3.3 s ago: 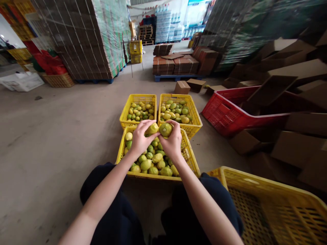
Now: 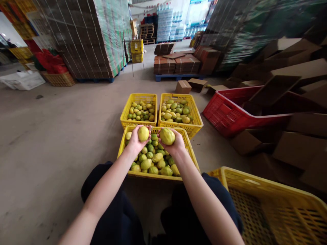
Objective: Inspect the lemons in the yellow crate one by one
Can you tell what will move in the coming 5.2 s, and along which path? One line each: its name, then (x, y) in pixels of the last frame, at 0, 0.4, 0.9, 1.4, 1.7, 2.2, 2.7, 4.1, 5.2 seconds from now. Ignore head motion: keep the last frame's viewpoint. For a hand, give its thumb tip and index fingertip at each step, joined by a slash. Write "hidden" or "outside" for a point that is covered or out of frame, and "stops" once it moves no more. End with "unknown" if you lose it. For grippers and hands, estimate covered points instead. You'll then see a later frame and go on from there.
small yellow lemon: (143, 133) (143, 132) (145, 133) (151, 132) (150, 133) (149, 134) (149, 134) (151, 135) (150, 142)
green-yellow lemon: (167, 136) (165, 135) (163, 136) (167, 138) (170, 139) (169, 137) (165, 137) (170, 138) (171, 143)
left hand: (143, 126)/(146, 124) (142, 123)/(144, 123) (142, 127)/(147, 125) (148, 125)/(152, 127) (147, 127)/(152, 127) (147, 128)/(153, 127) (148, 130)/(150, 125) (151, 123)/(153, 129) (154, 130)/(157, 144)

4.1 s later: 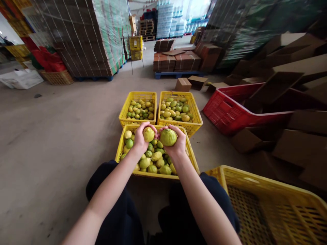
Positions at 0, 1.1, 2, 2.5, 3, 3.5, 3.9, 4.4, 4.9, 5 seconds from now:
small yellow lemon: (149, 134) (147, 141) (141, 130) (143, 127) (143, 127) (148, 122) (152, 123) stops
green-yellow lemon: (168, 137) (168, 143) (160, 133) (161, 131) (160, 131) (165, 125) stops
left hand: (148, 122)/(150, 128) (151, 130)/(154, 143) (139, 123)/(145, 121) (140, 124)/(147, 121) (140, 125)/(145, 123) (155, 126)/(147, 115) (159, 129)/(156, 117) stops
right hand: (169, 126)/(167, 128) (168, 129)/(165, 137) (166, 126)/(161, 124) (165, 125)/(161, 126) (162, 125)/(160, 126) (158, 128)/(172, 122) (158, 132)/(171, 121) (158, 132)/(168, 120) stops

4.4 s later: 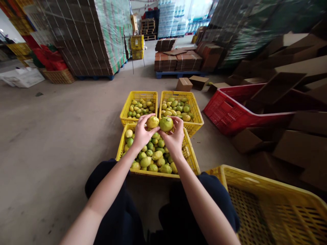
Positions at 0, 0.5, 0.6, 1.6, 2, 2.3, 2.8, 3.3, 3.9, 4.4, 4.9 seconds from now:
small yellow lemon: (153, 122) (153, 122) (153, 122) (156, 125) (155, 124) (151, 122) (148, 126) (147, 125) (146, 126) (146, 129) (152, 133)
green-yellow lemon: (166, 124) (166, 124) (166, 124) (168, 127) (167, 127) (169, 125) (167, 129) (166, 132) (166, 132) (167, 134) (165, 135)
left hand: (161, 128)/(157, 115) (162, 127)/(157, 116) (162, 126)/(156, 116) (164, 130)/(160, 118) (163, 128)/(159, 117) (155, 119)/(154, 119) (145, 119)/(153, 119) (145, 116)/(151, 118) (145, 118)/(151, 118) (146, 117)/(149, 123) (148, 119)/(155, 128)
right hand: (160, 130)/(170, 119) (160, 130)/(169, 119) (160, 129)/(170, 119) (162, 132)/(170, 121) (160, 130)/(169, 121) (160, 126)/(175, 120) (168, 121)/(169, 124) (170, 122)/(166, 125) (168, 122)/(163, 125) (172, 119)/(166, 126) (170, 125)/(164, 129)

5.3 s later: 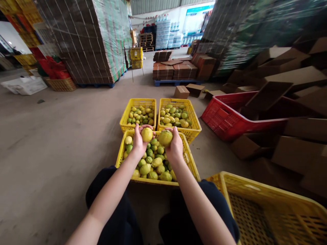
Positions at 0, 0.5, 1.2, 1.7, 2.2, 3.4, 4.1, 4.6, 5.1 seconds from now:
small yellow lemon: (147, 135) (148, 135) (149, 135) (156, 167) hidden hidden hidden hidden hidden
green-yellow lemon: (165, 137) (163, 139) (165, 140) (183, 140) (203, 150) hidden hidden hidden hidden
large bumpy green lemon: hidden hidden hidden hidden hidden hidden hidden (166, 148) (136, 134)
left hand: (138, 124)/(149, 127) (144, 130)/(151, 127) (146, 130)/(151, 127) (161, 161)/(160, 163) (126, 125)/(130, 126) (138, 153)/(136, 151) (136, 153)/(132, 152) (150, 154)/(149, 139) (131, 124)/(138, 127)
right hand: (175, 127)/(167, 130) (165, 132)/(163, 132) (167, 133)/(163, 133) (186, 134)/(181, 133) (205, 143)/(196, 141) (180, 134)/(179, 137) unknown

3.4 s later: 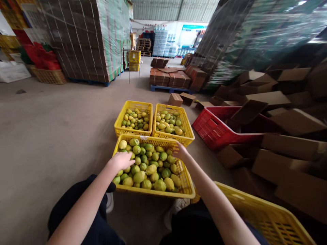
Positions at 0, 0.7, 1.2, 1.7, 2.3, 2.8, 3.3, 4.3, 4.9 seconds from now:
large bumpy green lemon: hidden hidden (162, 155) (135, 140) (124, 141) (131, 140) (156, 133) (150, 143) (154, 151)
oblong yellow lemon: (151, 169) (151, 169) (151, 169) (151, 169) (153, 173) (154, 156) (165, 145) (166, 145) (168, 154)
left hand: (135, 160)/(132, 157) (132, 160)/(128, 158) (148, 162)/(147, 146) (130, 129)/(138, 132) (118, 132)/(126, 131) (125, 130)/(135, 129) (147, 133)/(154, 130) (142, 133)/(156, 137) (148, 141)/(161, 145)

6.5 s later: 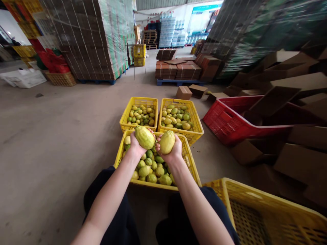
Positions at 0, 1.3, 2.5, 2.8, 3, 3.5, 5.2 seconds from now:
large bumpy green lemon: (145, 137) (145, 134) (146, 133) (147, 134) (147, 134) (146, 136) (172, 136)
oblong yellow lemon: (167, 142) (163, 138) (165, 139) (164, 141) (165, 142) (165, 142) (147, 134)
left hand: (140, 129)/(146, 127) (141, 127)/(148, 128) (143, 124)/(146, 120) (146, 123)/(149, 121) (146, 124)/(149, 121) (143, 128)/(145, 128) (139, 125)/(149, 127)
right hand: (170, 134)/(163, 134) (165, 134)/(159, 132) (168, 131)/(164, 131) (165, 129)/(162, 131) (165, 131)/(162, 131) (167, 133)/(161, 132) (178, 127)/(175, 123)

